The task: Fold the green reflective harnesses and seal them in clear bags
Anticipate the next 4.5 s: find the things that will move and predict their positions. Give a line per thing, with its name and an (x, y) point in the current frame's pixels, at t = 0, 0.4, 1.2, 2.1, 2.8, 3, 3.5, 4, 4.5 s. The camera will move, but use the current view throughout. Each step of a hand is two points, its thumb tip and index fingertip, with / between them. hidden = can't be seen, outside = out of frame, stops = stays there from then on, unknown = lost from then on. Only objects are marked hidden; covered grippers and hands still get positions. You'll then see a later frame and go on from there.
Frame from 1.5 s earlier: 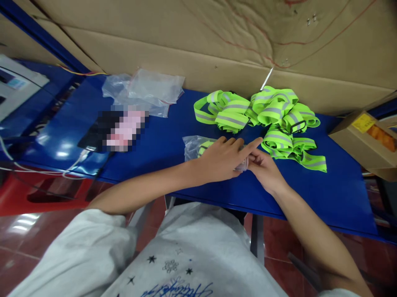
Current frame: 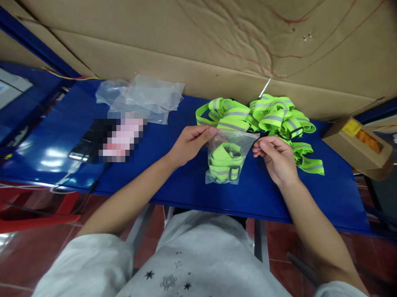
clear zip bag with folded green harness: (227, 158) (224, 160) (221, 164) (221, 166) (224, 170) (224, 172) (225, 177) (225, 183) (224, 188)
left hand: (219, 129)/(225, 137) (222, 137)/(229, 138) (225, 139)/(233, 140) (226, 140)/(235, 143) (231, 147)/(239, 149) (232, 149)/(240, 151) (234, 153)/(236, 144) (239, 161)/(240, 148) (241, 168)/(242, 152)
right hand: (258, 143)/(259, 142) (252, 144)/(251, 145) (251, 146)/(250, 147) (248, 149)/(251, 152) (244, 154)/(247, 155) (244, 154)/(246, 156) (242, 157)/(244, 158) (238, 163)/(240, 164) (235, 163)/(238, 166)

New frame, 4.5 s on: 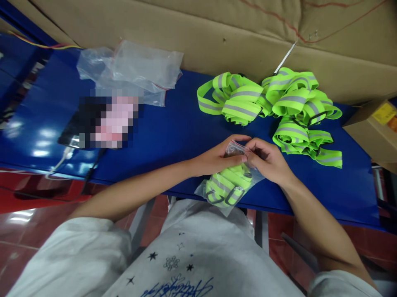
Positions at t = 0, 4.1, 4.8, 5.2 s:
clear zip bag with folded green harness: (229, 180) (173, 69) stops
green reflective harness: (233, 98) (229, 124) (228, 148) (225, 148)
left hand: (251, 159)/(251, 140) (218, 119)/(222, 111) (228, 147)/(231, 120) (232, 135)/(225, 120)
right hand: (242, 153)/(245, 156) (260, 202)/(246, 160) (234, 146)/(239, 123) (243, 143)/(243, 116)

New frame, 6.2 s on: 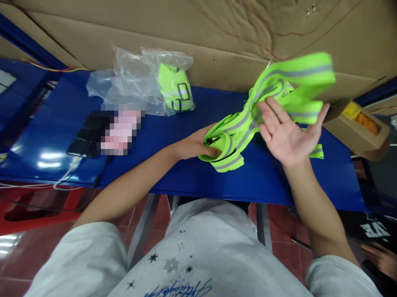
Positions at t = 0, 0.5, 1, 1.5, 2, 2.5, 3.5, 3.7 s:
green reflective harness: (242, 128) (228, 130) (231, 129) (223, 141) (218, 136) (221, 141) (221, 142) hidden
left hand: (223, 155)/(231, 131) (230, 148)/(225, 124) (231, 151)/(230, 129) (225, 161)/(249, 161) (237, 167)/(240, 159) (237, 166)/(238, 154) (205, 196)/(224, 163) unknown
right hand: (328, 105)/(265, 103) (228, 153)/(231, 131) (233, 152)/(244, 137) (231, 188)/(228, 191) (223, 172)/(219, 151) (229, 151)/(231, 138) (240, 155)/(236, 149) unknown

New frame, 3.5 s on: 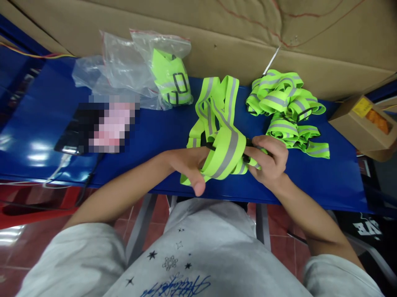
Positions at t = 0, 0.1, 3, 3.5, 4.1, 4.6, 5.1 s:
green reflective harness: (222, 140) hidden hidden hidden (230, 177) (232, 170) (231, 172)

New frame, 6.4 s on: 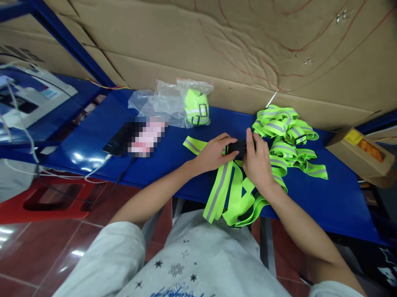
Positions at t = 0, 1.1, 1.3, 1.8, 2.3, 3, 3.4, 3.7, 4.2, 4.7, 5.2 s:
green reflective harness: (234, 181) (234, 178) (239, 175) (238, 174) (237, 172) (235, 172) (234, 173) (235, 174) (235, 168) stops
left hand: (237, 153)/(239, 143) (237, 133)/(241, 132) (237, 138)/(241, 130) (243, 150)/(238, 146) (239, 142)/(239, 150) (248, 161)/(250, 145) (247, 158)/(246, 149) (248, 160)/(247, 147) (249, 162)/(248, 157) (248, 166)/(246, 157) (243, 160)/(244, 153)
right hand: (250, 152)/(246, 128) (242, 159)/(235, 161) (251, 148)/(241, 150) (241, 158)/(237, 148) (245, 162)/(237, 156) unknown

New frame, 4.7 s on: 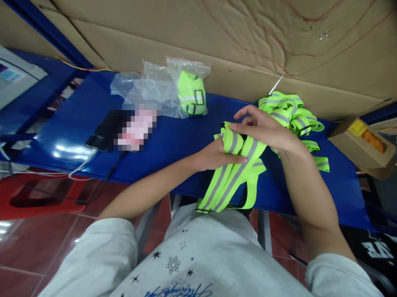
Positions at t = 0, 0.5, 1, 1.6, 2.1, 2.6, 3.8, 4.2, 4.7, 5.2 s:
green reflective harness: (235, 167) (234, 164) (231, 160) (226, 162) (223, 164) (221, 170) (239, 176) (235, 170) stops
left hand: (251, 162)/(248, 151) (246, 155)/(247, 146) (246, 165)/(257, 154) (246, 163)/(253, 155) (246, 158)/(245, 161) (244, 160)/(251, 157) (253, 185)/(269, 183) (250, 178)/(252, 181) (249, 176)/(250, 178) (247, 175)/(252, 171)
right hand: (228, 123)/(234, 120) (226, 139)/(226, 122) (232, 124)/(245, 137) (229, 118)/(230, 121) (234, 121)/(230, 126) (225, 142)/(225, 133) (240, 150)/(241, 132) (248, 139)/(248, 142) (247, 135)/(244, 139) (233, 157)/(239, 130)

